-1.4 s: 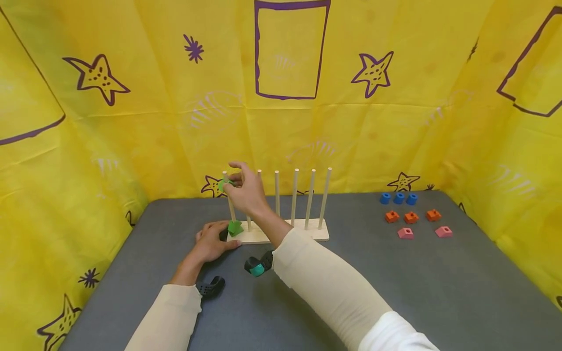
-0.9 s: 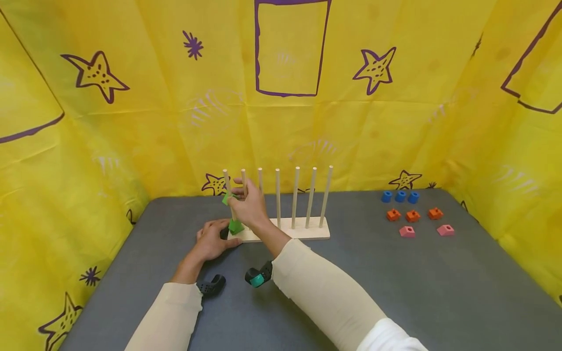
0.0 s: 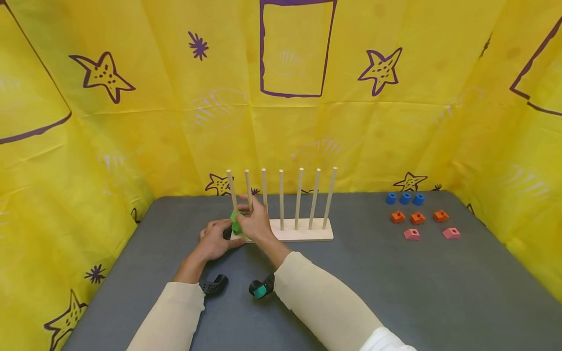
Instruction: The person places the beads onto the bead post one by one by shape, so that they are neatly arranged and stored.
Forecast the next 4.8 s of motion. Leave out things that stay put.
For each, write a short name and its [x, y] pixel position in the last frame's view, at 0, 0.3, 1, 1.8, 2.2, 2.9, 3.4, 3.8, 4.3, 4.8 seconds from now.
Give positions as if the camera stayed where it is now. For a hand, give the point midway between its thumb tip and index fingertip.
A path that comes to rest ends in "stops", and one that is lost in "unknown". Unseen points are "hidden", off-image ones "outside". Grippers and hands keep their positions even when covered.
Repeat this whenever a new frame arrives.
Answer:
right hand: [233, 206] [235, 207] [241, 201] [282, 197] [336, 191] [417, 202] [423, 216] [415, 227] [411, 232] [416, 224]

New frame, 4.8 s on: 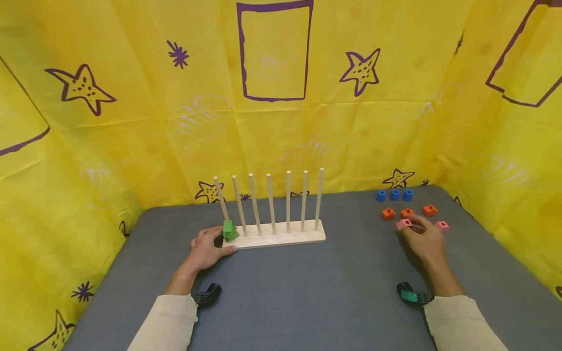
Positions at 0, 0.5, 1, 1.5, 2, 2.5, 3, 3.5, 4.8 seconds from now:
pink bead: [404, 224] [399, 210] [384, 202] [358, 185] [323, 169] [283, 159] [256, 161] [249, 170] [252, 199]
right hand: [405, 220] [398, 207] [381, 198] [354, 182] [318, 167] [277, 157] [249, 159] [243, 166] [248, 196]

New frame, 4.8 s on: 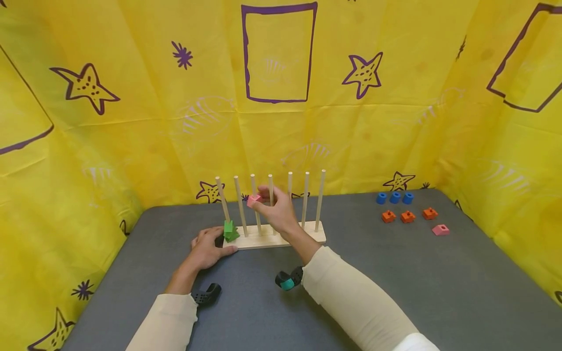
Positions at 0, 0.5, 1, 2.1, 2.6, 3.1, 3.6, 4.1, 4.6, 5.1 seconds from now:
pink bead: [254, 200] [255, 212] [258, 224] [260, 234] stops
right hand: [250, 197] [251, 207] [253, 219] [263, 219] [282, 209] [340, 192] [404, 187] [439, 198] [447, 211] [445, 221]

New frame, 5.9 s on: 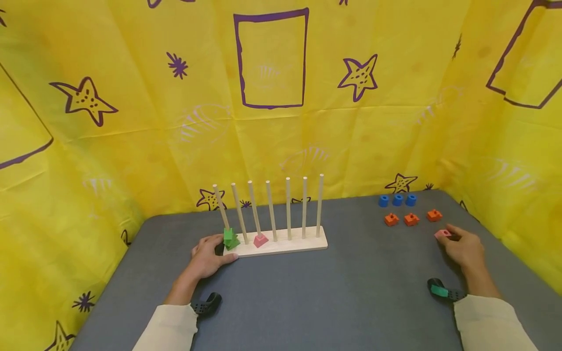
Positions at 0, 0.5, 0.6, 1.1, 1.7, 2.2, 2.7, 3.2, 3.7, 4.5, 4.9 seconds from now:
pink bead: [443, 234] [442, 228] [442, 225] [436, 209] [414, 194] [384, 182] [349, 176] [321, 170] [280, 170] [250, 176] [250, 177]
right hand: [445, 230] [445, 225] [445, 222] [437, 205] [414, 191] [379, 179] [343, 175] [315, 170] [273, 169] [243, 174] [245, 175]

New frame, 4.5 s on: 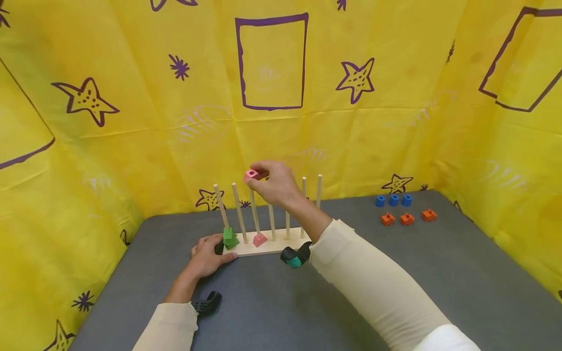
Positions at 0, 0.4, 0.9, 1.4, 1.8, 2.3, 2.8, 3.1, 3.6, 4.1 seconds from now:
pink bead: [251, 175] [251, 177] [251, 186] [252, 198] [253, 210] [255, 222] [258, 230] [258, 231] stops
right hand: [244, 174] [245, 175] [244, 185] [248, 195] [249, 205] [251, 217] [254, 224] [254, 226] [257, 228] [268, 227]

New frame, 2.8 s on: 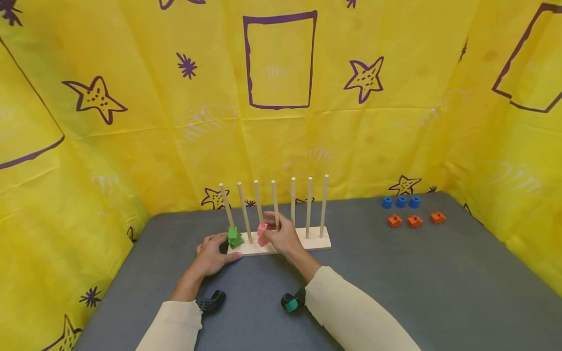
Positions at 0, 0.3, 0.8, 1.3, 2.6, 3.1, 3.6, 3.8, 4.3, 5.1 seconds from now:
orange star-shaped bead: [395, 221] [395, 221] [395, 221] [395, 221] [395, 221] [395, 221] [394, 221] [394, 222] [391, 210] [378, 192]
right hand: [259, 224] [259, 226] [262, 228] [274, 227] [389, 195] [396, 211] [390, 220] [391, 220] [387, 209] [372, 192]

